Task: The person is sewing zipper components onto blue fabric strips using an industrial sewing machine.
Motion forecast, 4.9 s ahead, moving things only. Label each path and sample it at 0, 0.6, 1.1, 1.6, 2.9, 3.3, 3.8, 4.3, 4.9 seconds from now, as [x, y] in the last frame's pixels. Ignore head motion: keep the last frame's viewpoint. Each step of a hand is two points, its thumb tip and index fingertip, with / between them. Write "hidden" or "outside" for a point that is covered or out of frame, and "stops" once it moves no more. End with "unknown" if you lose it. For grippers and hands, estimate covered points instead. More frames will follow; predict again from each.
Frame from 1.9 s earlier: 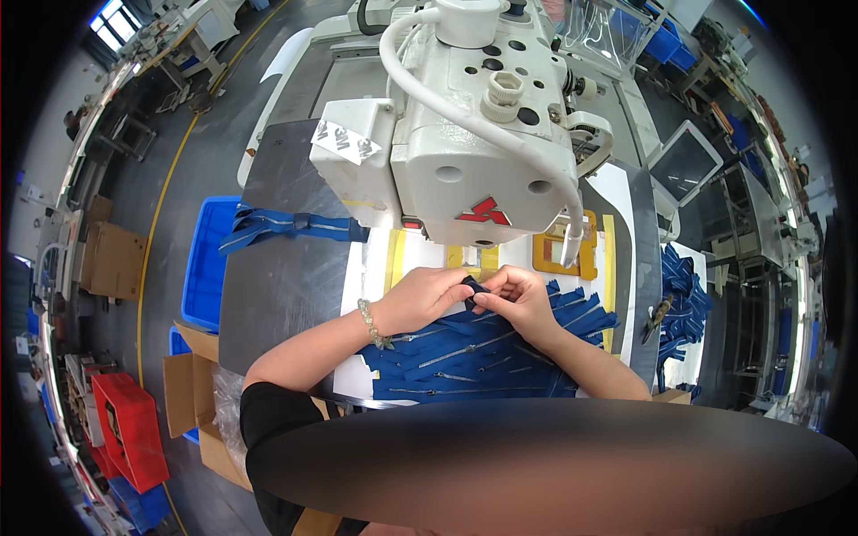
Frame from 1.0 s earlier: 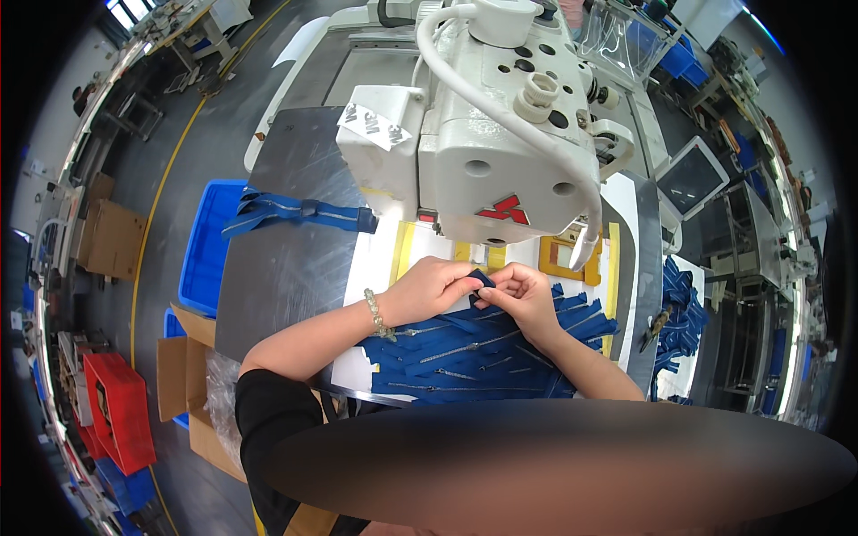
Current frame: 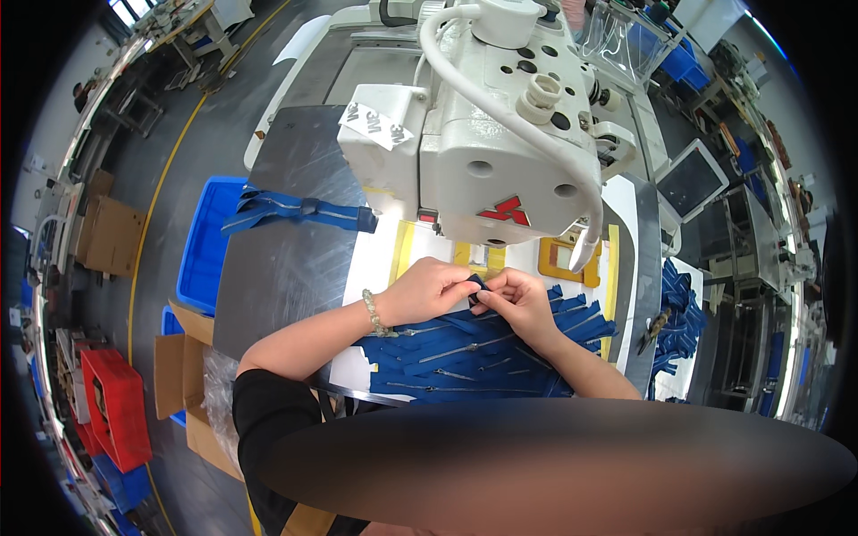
small dark navy fabric tab: [476, 285] [477, 292] [478, 253] [482, 252] [479, 260] [480, 261] [479, 260] [473, 256] [474, 255]
left hand: [475, 288]/[456, 293] [470, 303]/[448, 296] [451, 280]/[467, 260] [449, 278]/[471, 259] [440, 280]/[467, 263] [442, 278]/[469, 263] [438, 281]/[464, 262] [444, 283]/[460, 272] [449, 302]/[465, 277]
right hand: [481, 295]/[481, 292] [478, 305]/[494, 309] [477, 251]/[494, 268] [479, 253]/[491, 265] [511, 293]/[492, 268] [508, 292]/[491, 272] [512, 287]/[503, 271] [501, 267]/[486, 258] [494, 276]/[485, 266]

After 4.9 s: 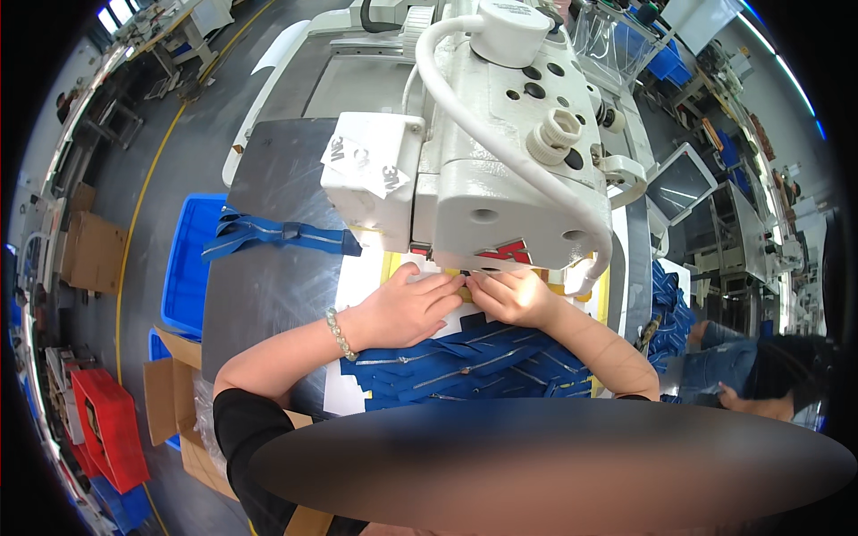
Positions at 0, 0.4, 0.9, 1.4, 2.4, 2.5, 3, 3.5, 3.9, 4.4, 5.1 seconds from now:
blue zipper: hidden hidden hidden [482, 348] [478, 347] [494, 341] [549, 292] [553, 288] [550, 282] stops
left hand: [441, 322]/[456, 297] [442, 313]/[461, 291] [437, 307]/[462, 280] [438, 307]/[464, 277] [437, 306]/[465, 276] [435, 306]/[462, 276] [434, 308]/[462, 278] [434, 306]/[461, 277] [435, 306]/[462, 278] [431, 306]/[458, 277] [433, 297]/[460, 276]
right hand: [485, 293]/[477, 285] [492, 295]/[481, 282] [506, 310]/[501, 299] [475, 376]/[475, 359] [485, 369]/[476, 360] [501, 350]/[491, 337] [525, 290]/[527, 264] [524, 274]/[520, 272] [508, 274]/[508, 261] [523, 263]/[527, 239] [498, 207]/[499, 191]

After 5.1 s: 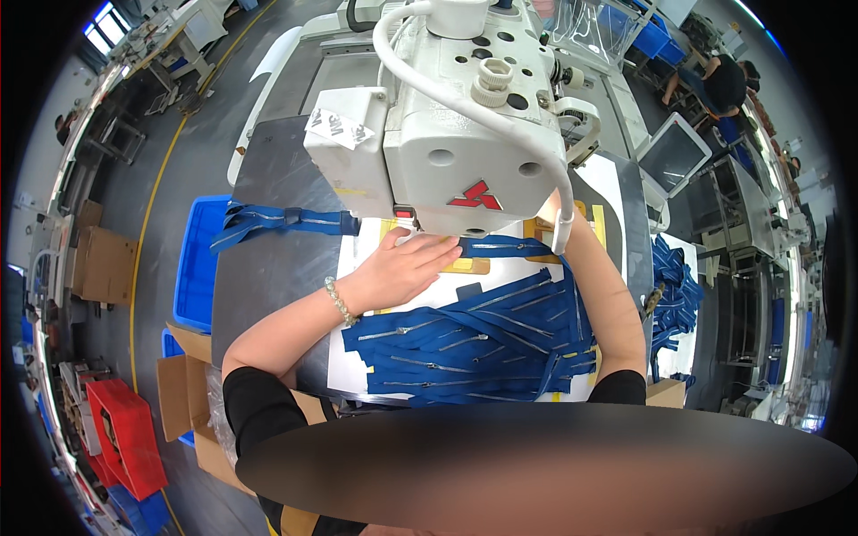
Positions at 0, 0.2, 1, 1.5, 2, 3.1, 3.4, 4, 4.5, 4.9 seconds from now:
right hand: [486, 181]/[487, 167] [493, 220]/[494, 205] [541, 262]/[550, 233] [582, 286]/[589, 277] [593, 238]/[581, 239] [512, 265]/[505, 254] [512, 263]/[502, 253] [514, 267]/[503, 256] [521, 276]/[510, 260] [522, 275]/[509, 261]

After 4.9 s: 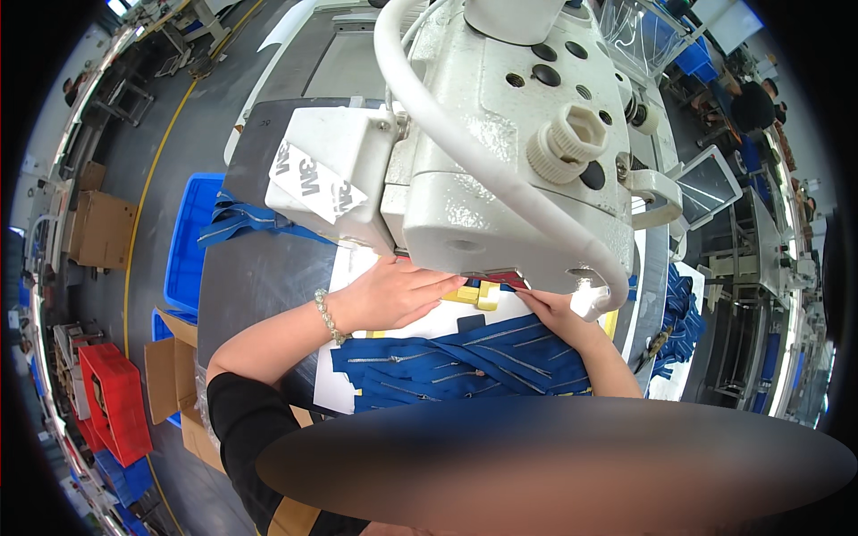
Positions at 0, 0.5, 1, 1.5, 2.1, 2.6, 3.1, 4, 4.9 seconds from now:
right hand: [529, 301]/[518, 286] [530, 302]/[517, 286] [522, 299]/[517, 278] [522, 298]/[514, 286] [523, 290]/[513, 279] [506, 299]/[494, 285] [489, 289]/[488, 281] [501, 297]/[478, 281] [497, 305]/[479, 286]

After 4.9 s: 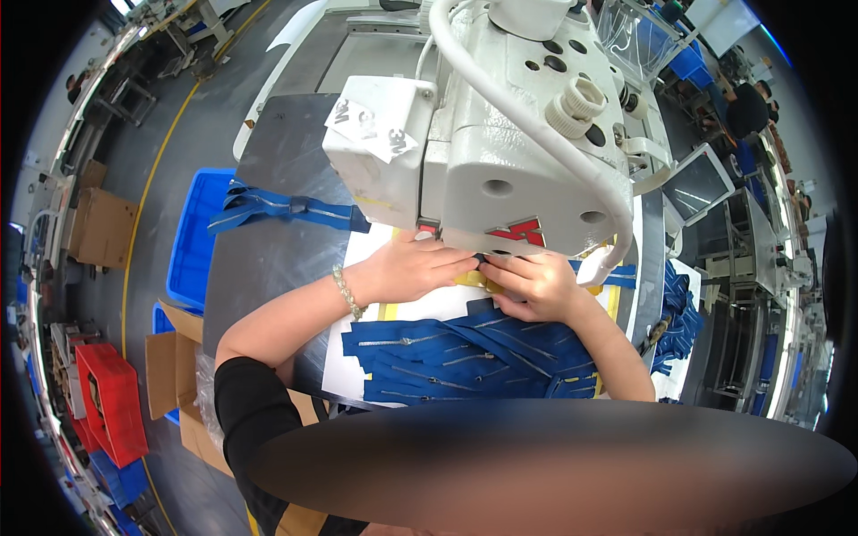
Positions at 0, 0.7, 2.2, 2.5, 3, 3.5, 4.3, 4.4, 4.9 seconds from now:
left hand: [448, 281]/[469, 263] [448, 282]/[471, 257] [452, 276]/[475, 253] [451, 277]/[472, 251] [449, 273]/[472, 248] [449, 273]/[472, 248] [441, 272]/[468, 245] [440, 272]/[467, 245] [442, 261]/[431, 248]

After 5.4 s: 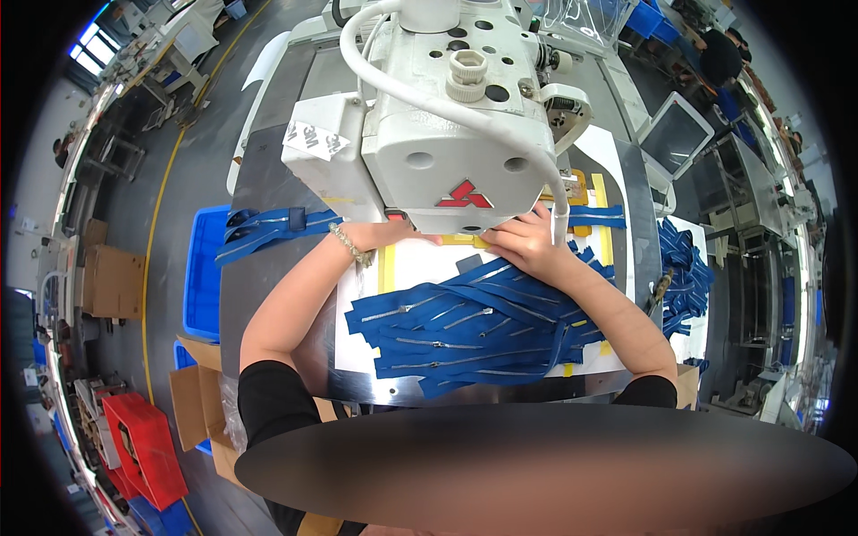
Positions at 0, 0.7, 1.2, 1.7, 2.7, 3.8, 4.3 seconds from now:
small dark navy fabric tab: [463, 234] [463, 234] [463, 234] [462, 236] [464, 238] [491, 242] [486, 238]
blue zipper: [550, 214] [550, 214] [544, 230] [540, 232] [543, 247] [549, 263] [547, 263]
left hand: [442, 245]/[441, 213] [440, 263]/[425, 210] [439, 277]/[429, 228] [449, 274]/[454, 227] [451, 269]/[460, 242] [462, 267]/[469, 239] [466, 266]/[474, 237]
right hand: [492, 253]/[483, 235] [498, 267]/[505, 258] [516, 240]/[510, 198] [504, 244]/[499, 226] [488, 248]/[481, 236] [516, 269]/[501, 252] [515, 272]/[500, 255]

